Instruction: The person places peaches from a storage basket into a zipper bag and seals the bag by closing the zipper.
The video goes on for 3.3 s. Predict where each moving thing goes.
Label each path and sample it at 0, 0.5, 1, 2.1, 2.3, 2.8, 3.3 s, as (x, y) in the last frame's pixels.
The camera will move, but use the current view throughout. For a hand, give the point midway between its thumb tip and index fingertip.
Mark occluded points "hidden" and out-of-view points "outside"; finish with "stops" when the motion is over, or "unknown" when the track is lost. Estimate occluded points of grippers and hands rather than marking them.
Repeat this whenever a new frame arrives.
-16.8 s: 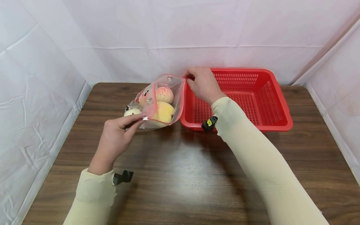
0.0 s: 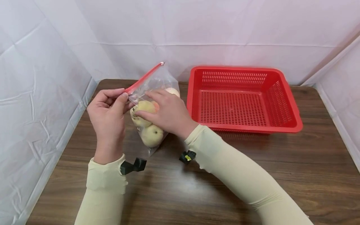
pale peach with pink speckles: hidden (154, 93) (147, 97) (138, 102) (134, 104) (121, 113) (130, 117)

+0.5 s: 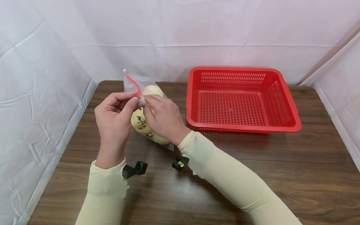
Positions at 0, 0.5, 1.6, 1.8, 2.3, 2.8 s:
pale peach with pink speckles: (153, 94) (146, 98) (138, 103) (133, 105) (121, 114) (129, 118)
left hand: (136, 97) (108, 93) (114, 81) (107, 82) (87, 94) (107, 95)
right hand: (141, 103) (143, 105) (153, 104) (159, 101) (169, 92) (170, 97)

